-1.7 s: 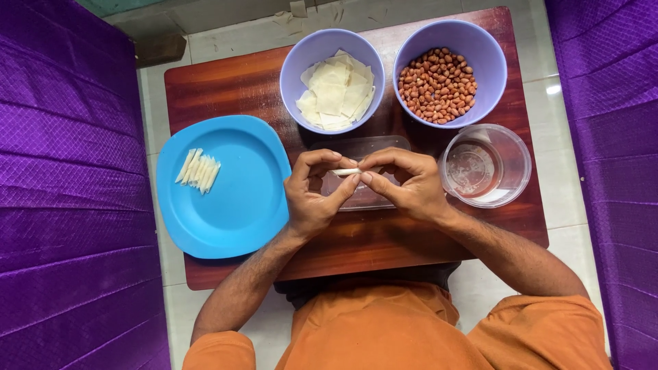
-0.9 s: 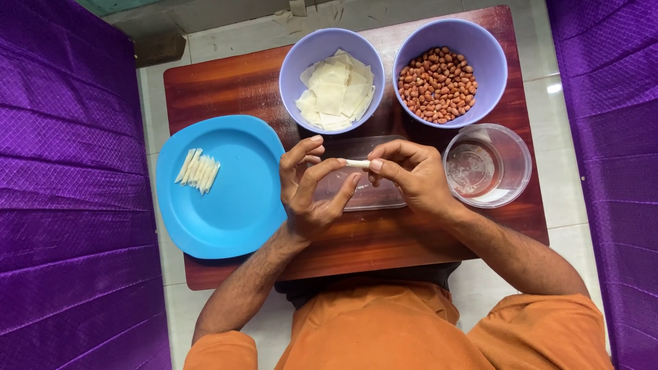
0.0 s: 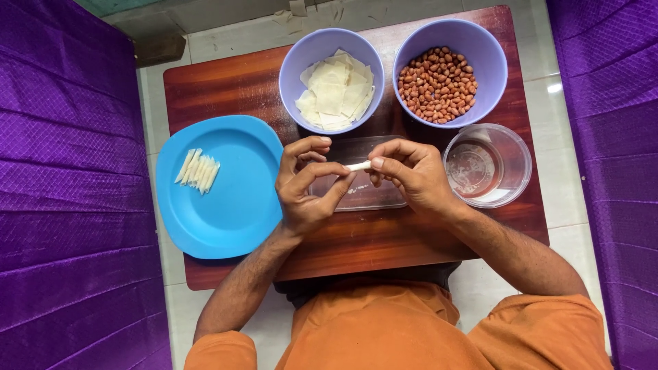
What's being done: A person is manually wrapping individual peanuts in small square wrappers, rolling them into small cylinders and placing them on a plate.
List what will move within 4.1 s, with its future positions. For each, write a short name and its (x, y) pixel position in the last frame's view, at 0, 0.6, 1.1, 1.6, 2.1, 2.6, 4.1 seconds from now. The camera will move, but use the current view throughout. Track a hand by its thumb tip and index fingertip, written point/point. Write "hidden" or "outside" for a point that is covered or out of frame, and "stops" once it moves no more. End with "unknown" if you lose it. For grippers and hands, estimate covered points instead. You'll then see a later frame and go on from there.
small rolled white pastry wrapper: (363, 165) (365, 165) (364, 162) (353, 167) (336, 166) (340, 164) (352, 169)
left hand: (352, 170)/(345, 170) (352, 172)/(332, 150) (363, 178)/(342, 150) (361, 174)/(358, 164) (341, 167)/(340, 164) (343, 168)/(340, 159) (357, 176)/(338, 154)
right hand: (374, 159)/(371, 156) (372, 163)/(372, 157) (374, 157)/(374, 153) (368, 168)/(365, 161) (363, 178)/(359, 164) (364, 174)/(359, 170) (361, 174)/(361, 176)

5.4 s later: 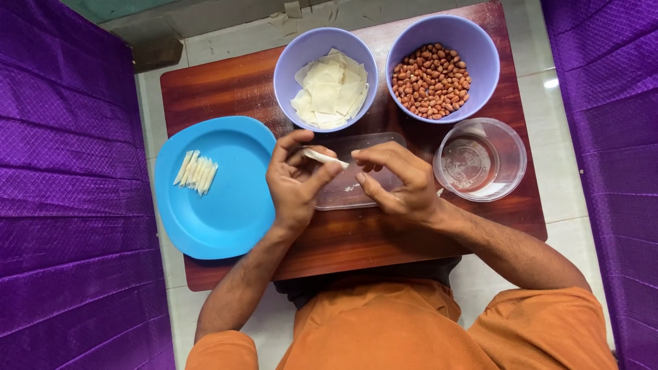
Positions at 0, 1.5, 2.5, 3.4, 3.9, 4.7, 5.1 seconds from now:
small rolled white pastry wrapper: (326, 158) (346, 167) (356, 174) (358, 175) (357, 172) (363, 176) (350, 169)
left hand: (342, 166)/(311, 135) (361, 182)/(342, 170) (355, 170)/(351, 172) (361, 174)/(355, 167) (363, 180)/(362, 169) (359, 190)/(361, 179) (348, 176)/(349, 167)
right hand: (358, 171)/(354, 154) (370, 162)/(367, 157) (360, 173)/(366, 169) (363, 171)/(368, 168) (369, 168)/(373, 165) (371, 168)/(375, 165) (371, 162)/(369, 155)

